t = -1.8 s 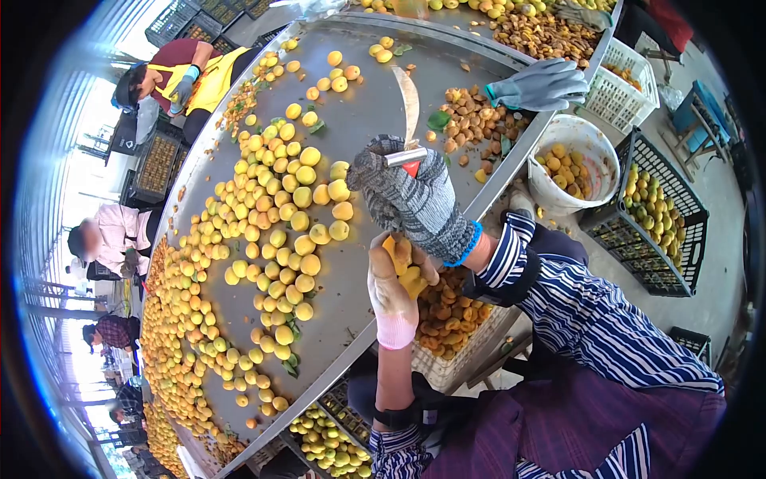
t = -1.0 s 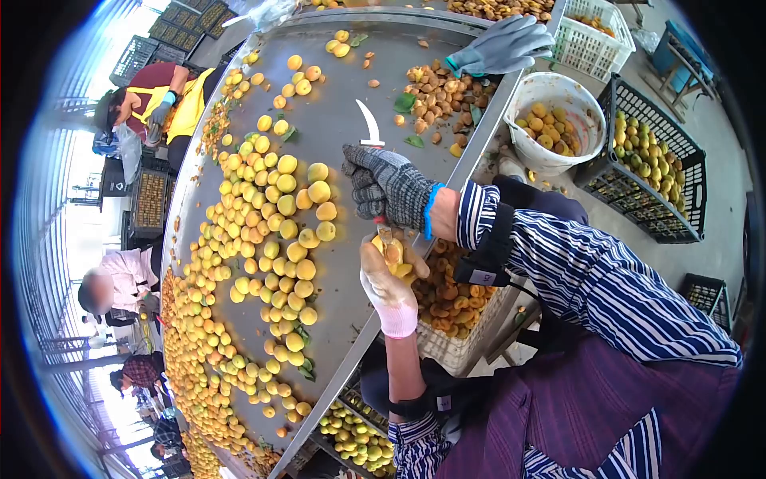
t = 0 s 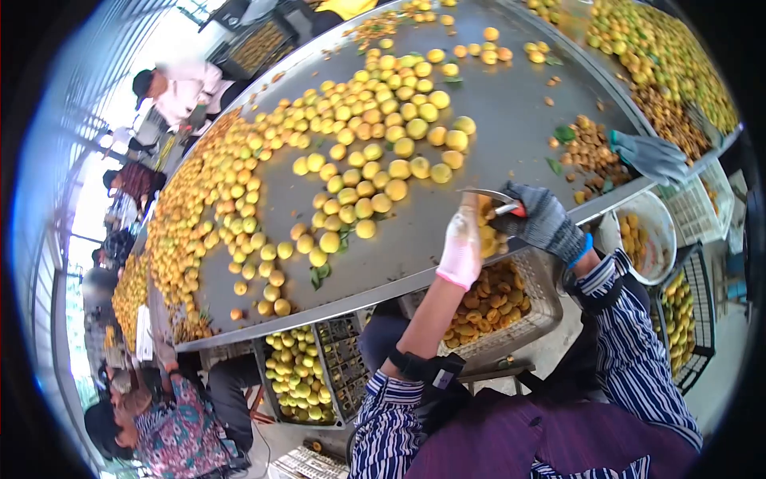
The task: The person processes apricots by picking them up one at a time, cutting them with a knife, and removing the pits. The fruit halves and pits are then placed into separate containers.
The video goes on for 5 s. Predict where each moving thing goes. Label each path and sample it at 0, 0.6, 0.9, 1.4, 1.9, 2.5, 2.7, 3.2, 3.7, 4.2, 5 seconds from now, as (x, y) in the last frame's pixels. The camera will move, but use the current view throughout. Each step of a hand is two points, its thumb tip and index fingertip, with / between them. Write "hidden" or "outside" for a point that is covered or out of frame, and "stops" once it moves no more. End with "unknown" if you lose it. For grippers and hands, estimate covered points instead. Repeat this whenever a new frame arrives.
curved knife with red handle: (512, 207) (610, 125) (609, 129) (589, 131) (588, 135) (561, 142) (565, 142) (565, 146) (555, 151) (565, 148) (596, 143)
split yellow apricot: (486, 225) (518, 284) hidden hidden hidden hidden hidden hidden hidden hidden hidden
greenish apricot: hidden hidden hidden (325, 209) (289, 263) hidden hidden hidden hidden hidden hidden
greenish apricot: hidden hidden hidden hidden hidden hidden hidden (326, 172) (331, 244) (273, 337) hidden
left hand: (466, 187)/(491, 203) (527, 286)/(519, 268) (412, 230)/(397, 214) (348, 219)/(335, 207) (301, 275)/(285, 256) (318, 248)/(299, 222) (352, 197)/(336, 172) (345, 181)/(336, 169) (336, 255)/(329, 234) (283, 346)/(269, 329) (374, 151)/(362, 140)
right hand: (497, 225)/(495, 206) (595, 124)/(608, 105) (590, 129)/(600, 113) (573, 132)/(577, 117) (571, 138)/(574, 122) (548, 145)/(552, 128) (553, 145)/(557, 127) (553, 151)/(558, 132) (544, 155)/(546, 139) (551, 153)/(554, 138) (602, 124)/(579, 119)

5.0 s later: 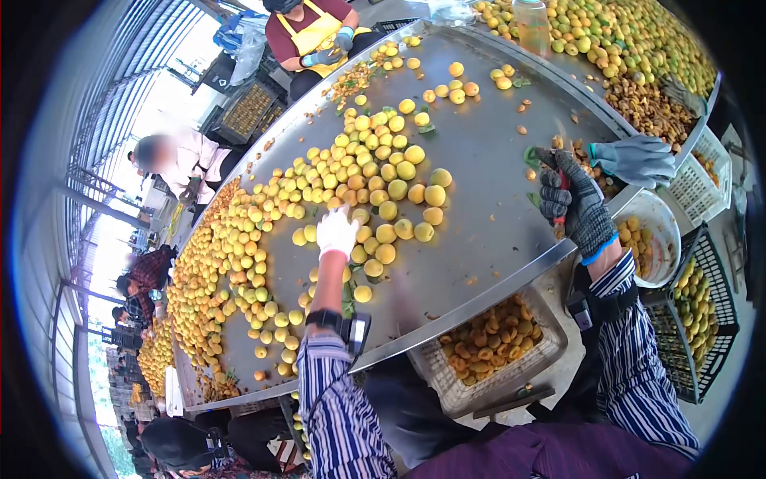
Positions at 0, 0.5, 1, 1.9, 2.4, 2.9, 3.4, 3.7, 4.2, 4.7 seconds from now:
curved knife with red handle: (561, 177) (562, 190) (524, 191) (501, 205) (493, 228) (493, 230) (467, 256) stops
yellow apricot: (403, 229) (403, 229) (403, 229) (403, 229) (462, 246) (464, 243) (409, 242) (412, 240) (419, 243) (435, 237)
greenish apricot: (339, 213) (289, 308) hidden hidden hidden hidden hidden hidden hidden hidden
left hand: (358, 221)/(347, 210) (302, 313)/(289, 300) (281, 388)/(270, 381) (388, 241)/(377, 219) (469, 262)/(458, 226) (464, 254)/(455, 226) (400, 246)/(401, 222) (411, 249)/(405, 222) (421, 249)/(414, 227) (420, 235)/(437, 234)
right hand: (564, 155)/(540, 155) (563, 163)/(543, 161) (516, 195)/(501, 196) (496, 214)/(489, 223) (480, 235)/(484, 241) (486, 236)/(479, 253) (465, 270)/(468, 272) (467, 274)/(473, 272) (465, 275)/(473, 273) (467, 272)/(475, 267)

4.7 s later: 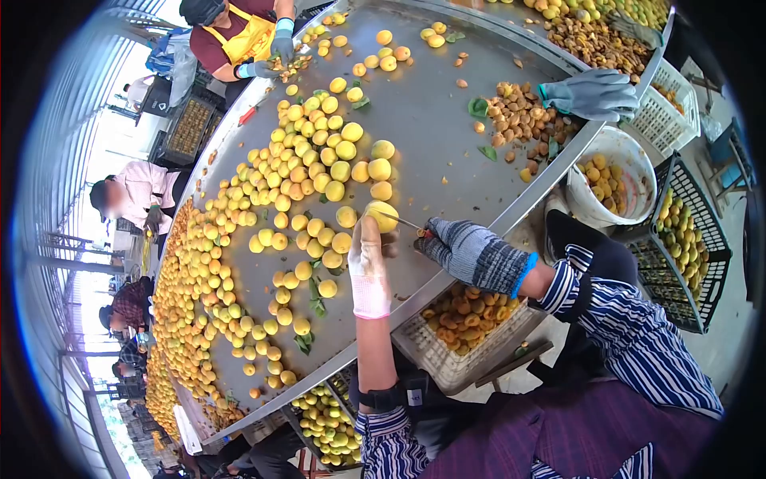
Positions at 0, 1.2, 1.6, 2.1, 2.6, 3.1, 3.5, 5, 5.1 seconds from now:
curved knife with red handle: (424, 232) (432, 218) (435, 219) (440, 218) (422, 226) (431, 219) (436, 218) (492, 136) (492, 143)
yellow apricot: (381, 217) (416, 205) (425, 207) (413, 205) (406, 216) (415, 216) (402, 209) (479, 242) (478, 242)
left hand: (361, 219)/(383, 212) (395, 200)/(418, 202) (399, 199)/(432, 204) (422, 207)/(404, 199) (405, 213)/(397, 208) (401, 223)/(408, 219) (380, 219)/(380, 192) (497, 248)/(481, 213) (496, 253)/(475, 209)
right hand: (423, 248)/(432, 240) (435, 232)/(443, 230) (438, 233)/(444, 229) (440, 233)/(434, 192) (424, 239)/(416, 208) (439, 228)/(432, 229) (441, 209)/(463, 243) (458, 152)/(443, 146) (454, 163)/(440, 154)

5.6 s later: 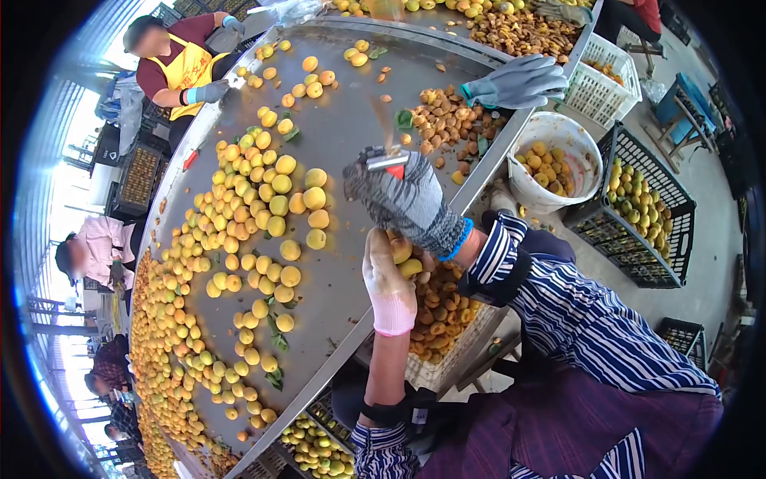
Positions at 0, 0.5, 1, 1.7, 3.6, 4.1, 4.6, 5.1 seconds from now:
curved knife with red handle: (393, 162) (417, 149) (408, 145) (415, 158) (374, 205) (387, 212) (382, 212) (390, 208)
yellow apricot: (403, 255) (404, 259) (403, 258) (399, 253) (354, 253) (351, 230) (352, 225) (367, 230)
left hand: (405, 246)/(396, 232) (381, 239)/(393, 233) (360, 232)/(403, 242) (389, 240)/(392, 232) (360, 249)/(335, 216) (342, 227)/(331, 215) (348, 236)/(342, 229) (373, 240)/(356, 213)
right hand: (355, 189)/(354, 169) (387, 147)/(391, 167) (375, 151)/(381, 166) (385, 155)/(389, 170) (360, 228)/(363, 209) (366, 228)/(381, 250) (365, 232)/(378, 248) (371, 225)/(379, 236)

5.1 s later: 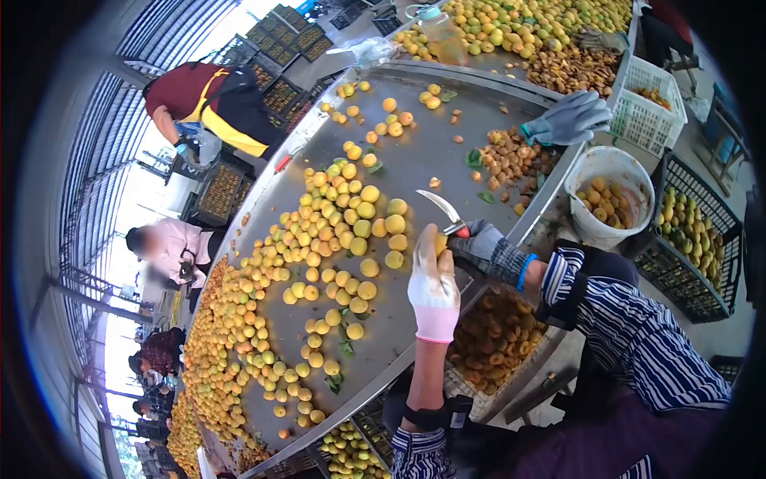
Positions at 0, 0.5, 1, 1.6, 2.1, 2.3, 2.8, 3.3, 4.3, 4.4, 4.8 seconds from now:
curved knife with red handle: (458, 229) (528, 134) (589, 116) (617, 111) (615, 115) (615, 121) (598, 135) (587, 165) (482, 215) (466, 233) (434, 256)
brown apricot pit: (434, 182) (434, 182) (434, 182) (434, 182) (484, 129) hidden hidden hidden hidden hidden hidden
yellow-green apricot: (394, 259) (394, 259) (428, 261) hidden hidden hidden hidden hidden hidden hidden hidden
orange-blushed apricot: hidden hidden hidden hidden hidden hidden hidden (417, 116) (411, 241) (415, 258) (409, 279)
left hand: (443, 252)/(431, 228) (402, 257)/(405, 259) (439, 268)/(426, 259) (456, 225)/(446, 212) (496, 129)/(487, 124) (503, 106)/(506, 109) (504, 102)/(498, 104) (426, 109)/(415, 104) (427, 248)/(389, 217) (435, 268)/(395, 235) (422, 295)/(398, 264)
right hand: (443, 241)/(448, 252) (506, 144)/(503, 154) (555, 119)/(555, 129) (598, 110)/(594, 121) (596, 116)/(590, 123) (595, 123)/(591, 129) (576, 140)/(571, 144) (565, 174)/(554, 163) (462, 233)/(471, 245) (449, 253)/(459, 265) (420, 267)/(444, 287)

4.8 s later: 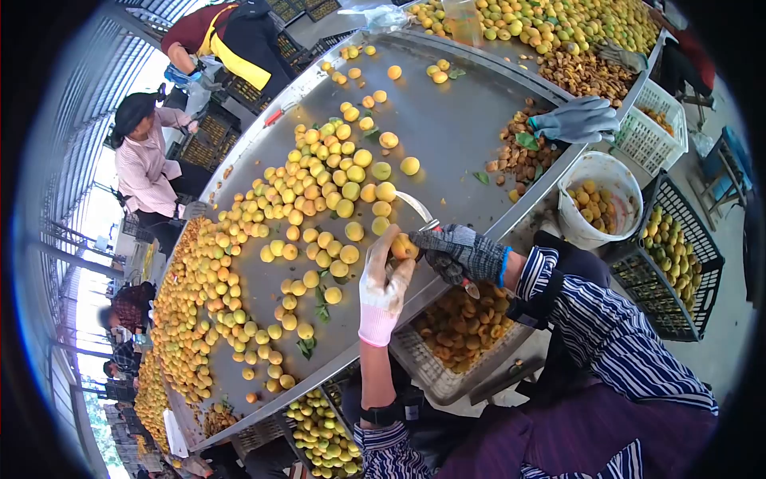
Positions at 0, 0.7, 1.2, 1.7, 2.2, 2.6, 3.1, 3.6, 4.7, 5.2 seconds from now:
curved knife with red handle: (432, 226) (417, 236) (406, 262) (405, 267) (407, 271) (409, 267) (406, 264) (414, 262) (414, 246) (414, 248)
orange-blushed apricot: (403, 247) (375, 254) (355, 261) (355, 261) (366, 260) (371, 257) (382, 250) (391, 251) (392, 240) (396, 241)
left hand: (415, 264)/(394, 230) (357, 261)/(369, 246) (350, 268)/(349, 249) (357, 273)/(345, 250) (364, 266)/(360, 249) (363, 257)/(371, 252) (362, 245)/(389, 247) (370, 239)/(397, 254) (389, 237)/(387, 235) (396, 249)/(391, 236)
right hand: (417, 236)/(438, 259) (409, 245)/(413, 249) (401, 273)/(408, 278) (402, 281)/(406, 281) (402, 283)/(412, 281) (405, 278)/(413, 276) (410, 277)/(418, 271) (415, 275)/(426, 268) (415, 255)/(403, 224) (410, 254)/(403, 231)

